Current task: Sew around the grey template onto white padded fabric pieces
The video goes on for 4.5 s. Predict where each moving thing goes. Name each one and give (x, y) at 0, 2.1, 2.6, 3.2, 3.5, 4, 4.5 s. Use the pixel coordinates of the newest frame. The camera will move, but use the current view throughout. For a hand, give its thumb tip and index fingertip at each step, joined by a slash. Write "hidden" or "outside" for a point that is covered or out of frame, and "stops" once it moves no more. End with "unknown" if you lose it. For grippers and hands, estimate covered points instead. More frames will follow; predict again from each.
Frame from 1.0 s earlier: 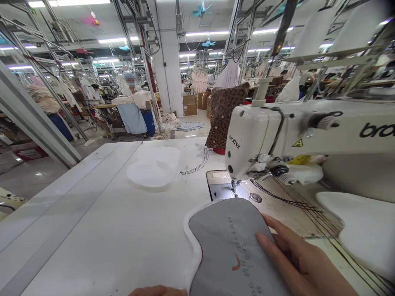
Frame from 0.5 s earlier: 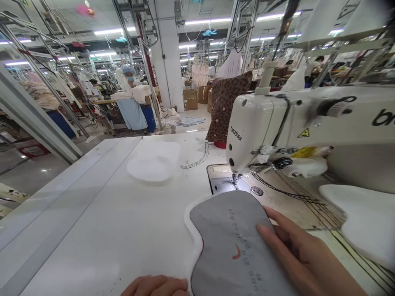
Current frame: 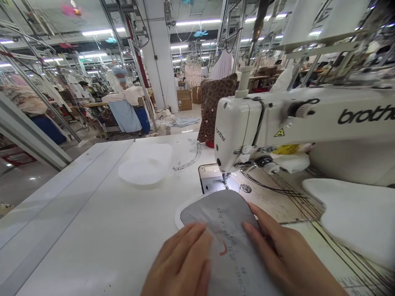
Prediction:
grey template on white padded fabric: (226, 243) (231, 225) (229, 220) (234, 238) (230, 255) (230, 257) (228, 253)
left hand: (210, 250)/(219, 231) (222, 215)/(224, 204) (218, 207)/(219, 200) (221, 207)/(227, 204) (213, 210)/(224, 207) (206, 212)/(217, 206) (206, 197)/(212, 201)

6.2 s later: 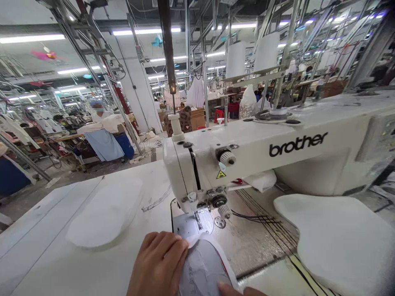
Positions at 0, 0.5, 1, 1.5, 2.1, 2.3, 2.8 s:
grey template on white padded fabric: (199, 278) outside outside outside outside outside outside
left hand: (180, 246)/(189, 247) outside/(211, 266) outside/(219, 270) outside/(215, 270) (206, 294)/(203, 257) (202, 287)/(201, 253) (198, 274)/(200, 252)

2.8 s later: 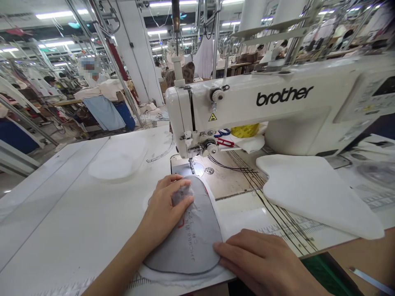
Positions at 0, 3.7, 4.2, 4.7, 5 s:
grey template on white padded fabric: (185, 226) (175, 228) (189, 217) (177, 188) (173, 180)
left hand: (187, 195)/(191, 184) (204, 209)/(196, 191) (203, 218)/(204, 192) (185, 185)/(187, 170) (184, 176)/(184, 168)

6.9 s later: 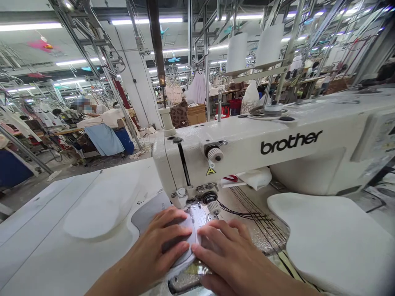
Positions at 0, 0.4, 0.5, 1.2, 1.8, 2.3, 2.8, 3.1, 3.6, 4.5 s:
grey template on white padded fabric: (162, 234) (157, 231) (157, 229) (153, 231) (150, 236) (151, 240) (148, 248) (149, 249) (150, 251) (156, 252)
left hand: (182, 242)/(191, 236) (180, 231)/(190, 225) (179, 233)/(190, 228) (181, 230)/(192, 228) (180, 228)/(189, 223) (172, 231)/(191, 224) (171, 233)/(189, 226) (175, 233)/(189, 225) (179, 235)/(192, 221) (177, 239)/(189, 222)
right hand: (201, 272)/(194, 250) (201, 263)/(192, 242) (201, 262)/(192, 241) (204, 258)/(195, 247) (207, 247)/(196, 240) (208, 248)/(196, 247) (208, 243)/(195, 239) (205, 244)/(195, 237) (208, 248)/(200, 250) (208, 244)/(199, 248)

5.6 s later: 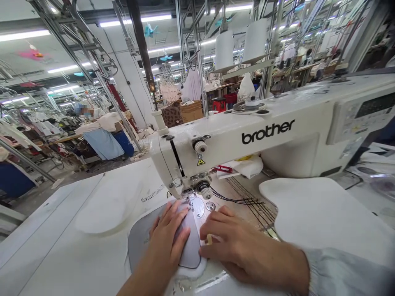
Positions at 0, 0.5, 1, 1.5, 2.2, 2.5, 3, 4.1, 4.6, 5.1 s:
grey template on white padded fabric: (164, 243) (165, 240) (161, 232) (161, 230) (158, 227) (157, 226) (155, 231) (154, 238) (155, 241) (159, 242)
left hand: (182, 227)/(188, 211) (185, 231)/(191, 212) (184, 214)/(186, 208) (185, 221)/(191, 219) (184, 214)/(189, 211) (186, 220)/(192, 222) (186, 216)/(191, 218) (178, 220)/(192, 215) (178, 222)/(191, 212) (177, 221)/(191, 211)
right hand: (214, 250)/(204, 260) (209, 250)/(209, 262) (207, 233)/(196, 235) (205, 231)/(198, 234) (207, 225)/(200, 227) (205, 226)/(197, 229) (209, 221)/(196, 218) (205, 227)/(198, 229) (205, 228)/(201, 230) (206, 230)/(201, 234)

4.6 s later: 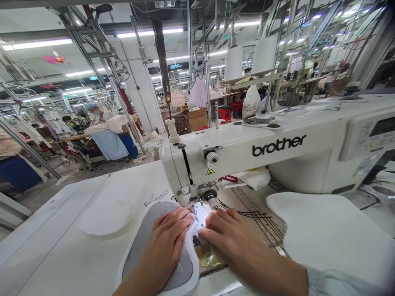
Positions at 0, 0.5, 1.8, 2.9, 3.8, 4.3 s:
grey template on white padded fabric: (157, 248) (161, 250) (179, 262) (181, 262) (184, 258) (181, 249)
left hand: (182, 230)/(195, 220) (181, 229)/(195, 219) (186, 234)/(193, 219) (189, 236)/(192, 219) (188, 223)/(191, 214) (187, 219)/(189, 211)
right hand: (209, 239)/(205, 241) (210, 242)/(205, 246) (219, 253)/(210, 262) (230, 239)/(216, 252) (226, 225)/(215, 235) (222, 226)/(214, 234)

